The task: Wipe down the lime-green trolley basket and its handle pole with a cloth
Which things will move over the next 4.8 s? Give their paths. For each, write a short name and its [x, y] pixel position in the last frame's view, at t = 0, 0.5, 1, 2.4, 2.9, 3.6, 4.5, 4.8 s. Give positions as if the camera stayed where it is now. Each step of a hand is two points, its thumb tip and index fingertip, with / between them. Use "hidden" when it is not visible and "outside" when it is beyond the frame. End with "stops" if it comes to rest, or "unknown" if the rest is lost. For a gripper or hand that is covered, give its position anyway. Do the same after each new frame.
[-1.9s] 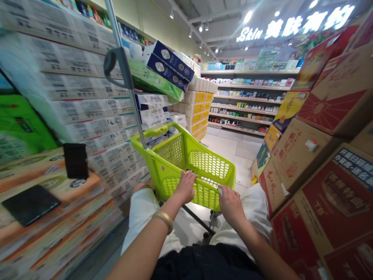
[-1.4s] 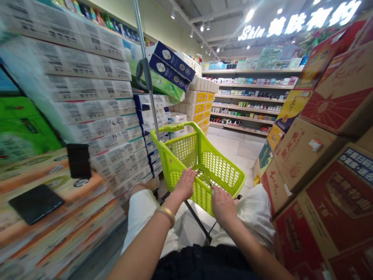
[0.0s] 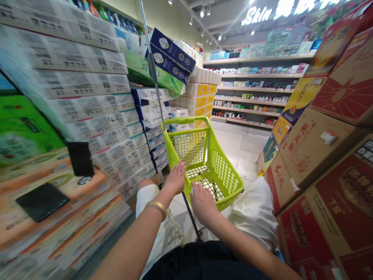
small white cloth: [192, 191] [200, 197] [198, 196] [201, 194] [194, 196] [201, 190] [211, 186] [197, 191]
left hand: [181, 178]/[187, 167] [180, 174]/[187, 162] [194, 189]/[200, 180] [190, 202]/[193, 196] [191, 201]/[192, 195] [188, 198]/[190, 193] [192, 197]/[194, 191] [192, 197]/[194, 190]
right hand: [193, 194]/[191, 184] [202, 200]/[197, 191] [200, 198]/[195, 190] [203, 196]/[198, 190] [195, 195]/[191, 192] [201, 189]/[198, 187] [210, 184]/[207, 182] [198, 189]/[195, 187]

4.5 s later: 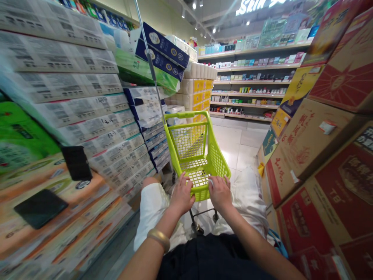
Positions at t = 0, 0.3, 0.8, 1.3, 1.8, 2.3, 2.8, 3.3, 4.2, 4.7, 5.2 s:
small white cloth: [210, 183] [197, 189] [202, 187] [213, 185] [218, 183] [205, 188] [196, 190] [199, 189] [206, 186] [198, 189] [204, 187]
right hand: [209, 182]/[206, 180] [197, 186]/[194, 185] [203, 185]/[200, 183] [213, 182]/[209, 180] [218, 181]/[214, 179] [205, 185]/[201, 184] [197, 188]/[194, 187] [200, 187]/[197, 186] [206, 184]/[203, 183] [199, 186]/[196, 186] [204, 186]/[201, 184]

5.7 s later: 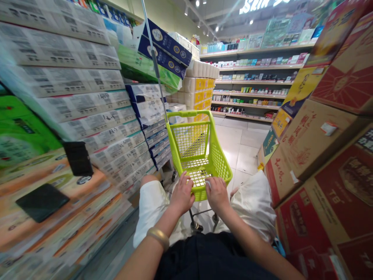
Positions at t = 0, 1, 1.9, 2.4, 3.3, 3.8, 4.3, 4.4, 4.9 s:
small white cloth: [208, 184] [213, 184] [207, 186] [201, 189] [210, 186] [215, 185] [208, 183] [206, 182] [202, 180]
left hand: [191, 194]/[194, 188] [189, 194]/[193, 188] [188, 196]/[193, 190] [188, 196]/[193, 190] [188, 196]/[193, 190] [188, 197]/[193, 191] [186, 191]/[191, 184] [185, 189]/[190, 183] [176, 183]/[182, 177]
right hand: [207, 183]/[205, 181] [211, 183]/[208, 180] [208, 185]/[205, 183] [201, 187]/[198, 186] [208, 185]/[205, 183] [212, 184]/[210, 181] [207, 181]/[205, 180] [206, 180]/[203, 179] [202, 179]/[199, 177]

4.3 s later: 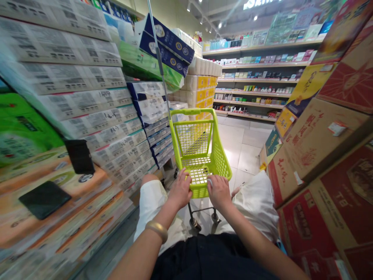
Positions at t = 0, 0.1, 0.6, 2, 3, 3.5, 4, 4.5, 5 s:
lime-green shopping trolley: [198, 153] [198, 152] [198, 149] [205, 153] [206, 154] [203, 154] [200, 154] stops
small white cloth: [210, 183] [208, 181] [204, 180] [194, 187] [200, 184] [190, 190] [192, 190] [209, 171] [196, 184]
left hand: [187, 190]/[193, 184] [186, 188]/[191, 182] [177, 182]/[184, 176] [181, 183]/[186, 170] [196, 193]/[193, 183] [191, 196]/[189, 186] stops
right hand: [209, 181]/[207, 180] [207, 180]/[205, 179] [203, 178]/[200, 177] [195, 189]/[189, 184] [200, 182]/[197, 180] [191, 187]/[188, 186] [190, 188]/[189, 187] [207, 174]/[202, 169] [196, 187]/[189, 179]

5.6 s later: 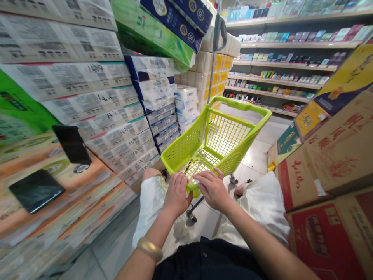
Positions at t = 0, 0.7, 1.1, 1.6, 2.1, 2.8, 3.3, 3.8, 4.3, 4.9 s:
lime-green shopping trolley: [209, 149] [215, 138] [216, 134] [209, 138] [205, 139] [208, 153] stops
small white cloth: [198, 182] [195, 173] [188, 167] [189, 170] [185, 168] [197, 184] [199, 180] [197, 186] [195, 189] [190, 196]
left hand: [191, 190]/[191, 182] [190, 179]/[190, 171] [188, 173]/[188, 167] [189, 176]/[188, 168] [184, 173]/[182, 168] [187, 196]/[183, 193] [184, 197]/[181, 194] [184, 199]/[181, 196] [185, 201]/[181, 197] [185, 202]/[182, 199]
right hand: [199, 183]/[191, 178] [195, 172]/[191, 168] [189, 170]/[187, 166] [191, 171]/[185, 168] [188, 168]/[185, 166] [196, 183]/[193, 182] [197, 181]/[194, 180] [195, 186]/[191, 184] [194, 188]/[190, 186] [191, 193]/[187, 192]

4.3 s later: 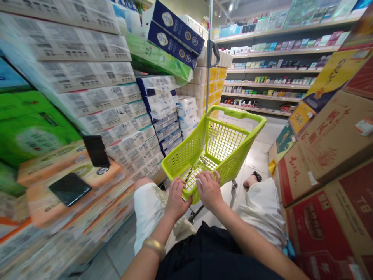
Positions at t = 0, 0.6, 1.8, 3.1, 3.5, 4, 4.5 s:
small white cloth: [199, 182] [194, 188] [204, 179] [193, 190] [193, 191] [196, 187] [194, 187]
right hand: [198, 181]/[194, 180] [195, 186]/[191, 185] [201, 178]/[198, 178] [194, 187]/[190, 187] [194, 188]/[190, 187] [196, 186]/[192, 184] [195, 184]/[192, 184]

